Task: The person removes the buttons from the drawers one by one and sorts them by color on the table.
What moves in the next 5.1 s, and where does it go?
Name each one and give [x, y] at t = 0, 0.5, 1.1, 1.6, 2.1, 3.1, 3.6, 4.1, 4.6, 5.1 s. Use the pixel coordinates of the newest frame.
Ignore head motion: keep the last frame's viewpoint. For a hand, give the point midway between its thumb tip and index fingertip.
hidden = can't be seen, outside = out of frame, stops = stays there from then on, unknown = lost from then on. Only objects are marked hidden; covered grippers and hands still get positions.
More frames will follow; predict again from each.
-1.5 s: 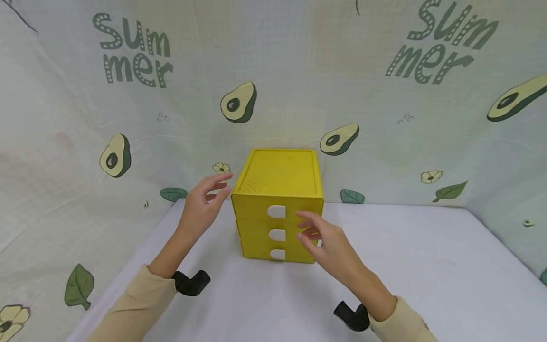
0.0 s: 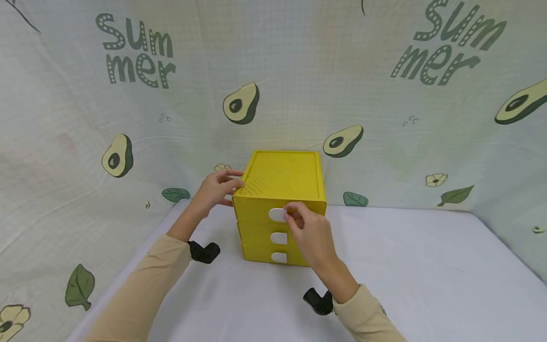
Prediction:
yellow drawer with white handle: [279, 212] [278, 213] [278, 218] [277, 221] [276, 224] [275, 234] [275, 237] stops
right hand: [286, 216] [285, 220] [284, 229] [284, 235] [284, 241] [283, 256] [283, 261] [282, 265] [283, 265] [293, 256]

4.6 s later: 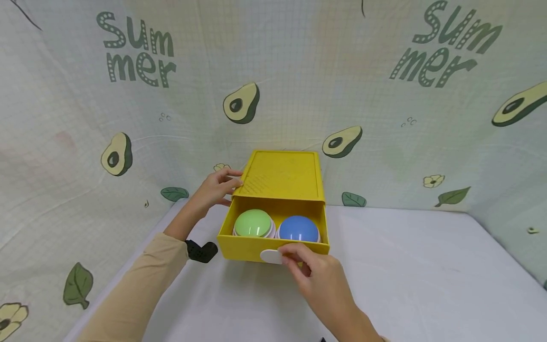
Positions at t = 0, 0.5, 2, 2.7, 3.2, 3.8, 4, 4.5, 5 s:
blue button with white base: [299, 231] [299, 231] [298, 231] [299, 231] [298, 231] [297, 228] [298, 226] [303, 216] [326, 210]
right hand: [282, 263] [293, 255] [294, 236] [295, 239] [294, 237] [293, 231] [293, 228] [301, 215] [329, 210]

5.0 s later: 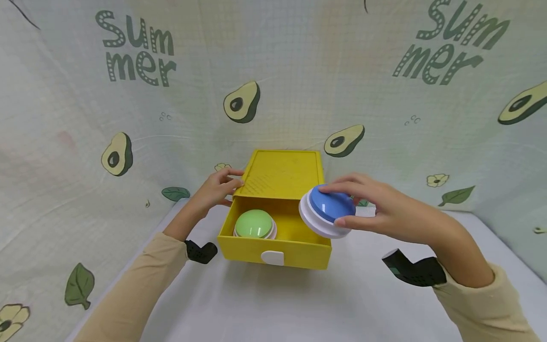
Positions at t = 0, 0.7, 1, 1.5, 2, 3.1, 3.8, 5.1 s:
blue button with white base: [328, 210] [354, 221] [354, 225] [353, 224] [350, 230] [346, 244] stops
right hand: [332, 210] [360, 225] [359, 229] [355, 227] [351, 233] [345, 246] stops

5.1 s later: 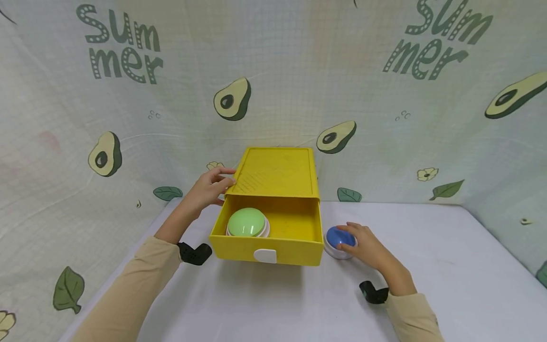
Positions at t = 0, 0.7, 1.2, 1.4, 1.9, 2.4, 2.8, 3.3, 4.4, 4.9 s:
right hand: [340, 240] [341, 220] [332, 218] [317, 219] [276, 214] [256, 220] [253, 223] stops

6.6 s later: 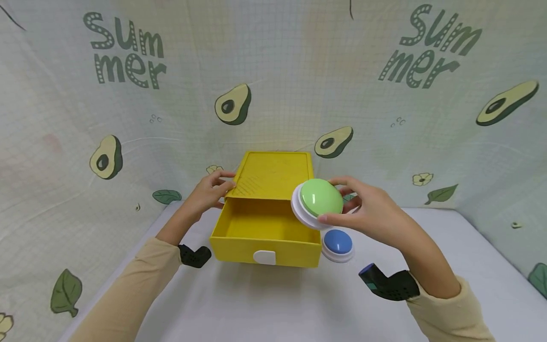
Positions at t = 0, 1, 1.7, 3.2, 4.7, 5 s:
green button with white base: [318, 202] [369, 229] [375, 237] [375, 248] stops
right hand: [326, 202] [378, 231] [385, 238] [385, 248] stops

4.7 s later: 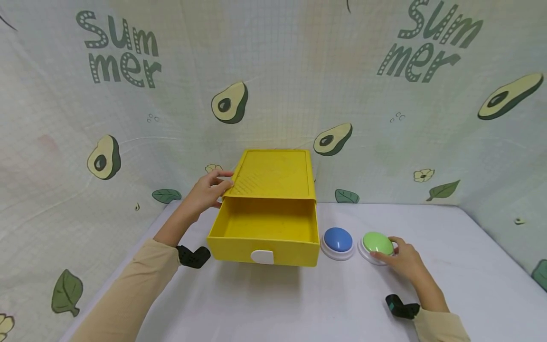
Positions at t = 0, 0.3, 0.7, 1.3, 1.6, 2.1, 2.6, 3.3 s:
right hand: [387, 248] [388, 247] [386, 232] [355, 231] [320, 258] [277, 270] [272, 264] [273, 260]

